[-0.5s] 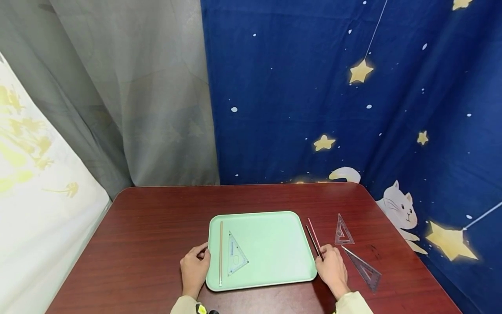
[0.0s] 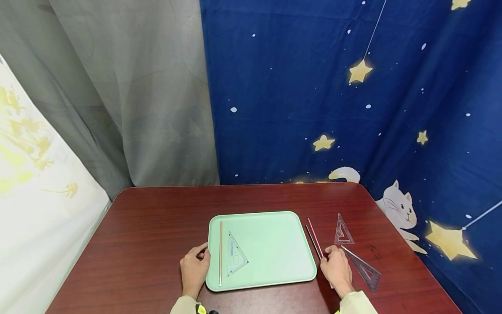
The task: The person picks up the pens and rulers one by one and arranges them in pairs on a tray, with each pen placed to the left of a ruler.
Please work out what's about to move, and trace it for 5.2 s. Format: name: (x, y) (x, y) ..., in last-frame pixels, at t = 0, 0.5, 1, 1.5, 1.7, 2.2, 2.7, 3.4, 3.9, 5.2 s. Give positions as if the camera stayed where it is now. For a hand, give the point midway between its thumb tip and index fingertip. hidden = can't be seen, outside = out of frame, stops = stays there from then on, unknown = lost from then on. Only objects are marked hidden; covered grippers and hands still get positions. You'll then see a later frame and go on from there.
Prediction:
red striped pencil: (318, 244) (318, 244) (320, 245) (319, 245) (319, 245) (319, 246) (316, 248) (312, 246) (308, 244) (285, 246)
right hand: (322, 257) (323, 259) (324, 261) (323, 261) (323, 261) (321, 261) (316, 262) (312, 260) (305, 259) (283, 261)

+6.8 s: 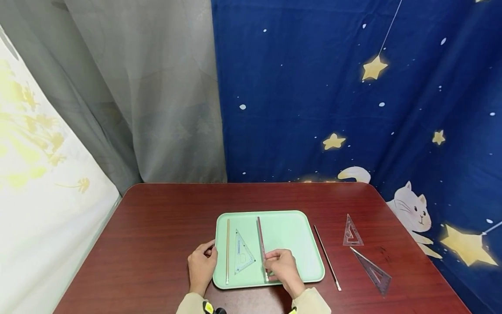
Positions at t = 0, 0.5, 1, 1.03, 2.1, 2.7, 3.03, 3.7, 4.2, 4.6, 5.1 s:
red striped pencil: (263, 248) (257, 249) (256, 249) stops
right hand: (259, 263) (254, 263) (254, 264) (254, 264) (251, 264) (254, 262) (262, 259) (273, 258) (284, 258) (292, 258) (302, 260)

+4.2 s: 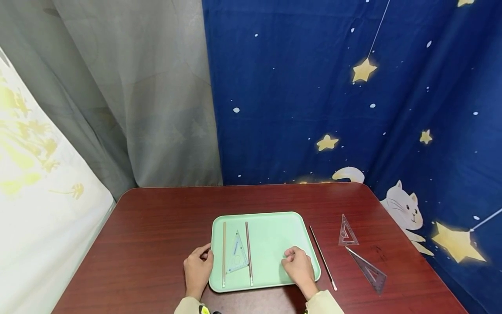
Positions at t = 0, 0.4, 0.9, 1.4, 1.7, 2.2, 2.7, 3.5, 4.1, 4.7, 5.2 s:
green translucent set square: (370, 272) (370, 272) (370, 272) (370, 272) (370, 272) (370, 272) (370, 272) (370, 272) (368, 267) (363, 267) (356, 272)
right hand: (280, 260) (288, 259) (298, 260) (309, 258) (316, 258) (328, 261) (335, 261) (355, 266) (361, 267) (359, 269) (352, 269)

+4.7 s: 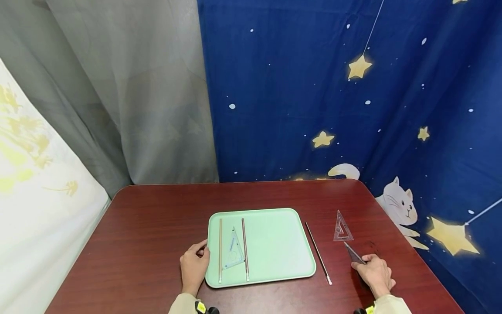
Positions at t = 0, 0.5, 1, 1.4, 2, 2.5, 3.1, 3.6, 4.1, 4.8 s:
green translucent set square: (358, 262) (350, 267) (346, 267) (341, 266) (335, 264) (327, 263) (321, 261) (311, 258) (297, 255) (279, 251)
right hand: (353, 264) (347, 264) (346, 264) (341, 262) (336, 259) (328, 256) (322, 254) (313, 250) (296, 246) (278, 241)

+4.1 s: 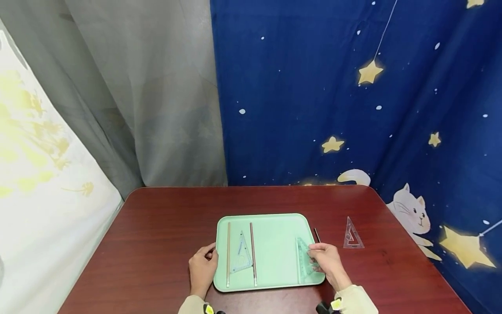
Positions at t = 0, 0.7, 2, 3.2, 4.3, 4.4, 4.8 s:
green translucent set square: (305, 261) (287, 256) (269, 254) stops
right hand: (305, 251) (286, 246) (266, 244) (268, 247) (276, 247) (278, 247) (283, 248)

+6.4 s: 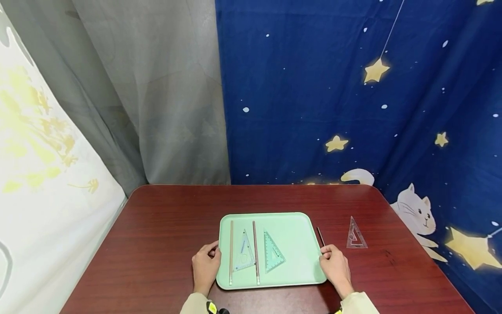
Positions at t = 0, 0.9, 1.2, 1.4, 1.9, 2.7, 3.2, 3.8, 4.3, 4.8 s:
black pencil: (323, 243) (323, 243) (330, 259) (331, 260) (330, 259) (329, 259) (327, 258) (318, 254) (307, 251) (296, 250)
right hand: (319, 256) (326, 264) (329, 269) (329, 271) (331, 272) (330, 272) (325, 269) (318, 266) (308, 264) (298, 262)

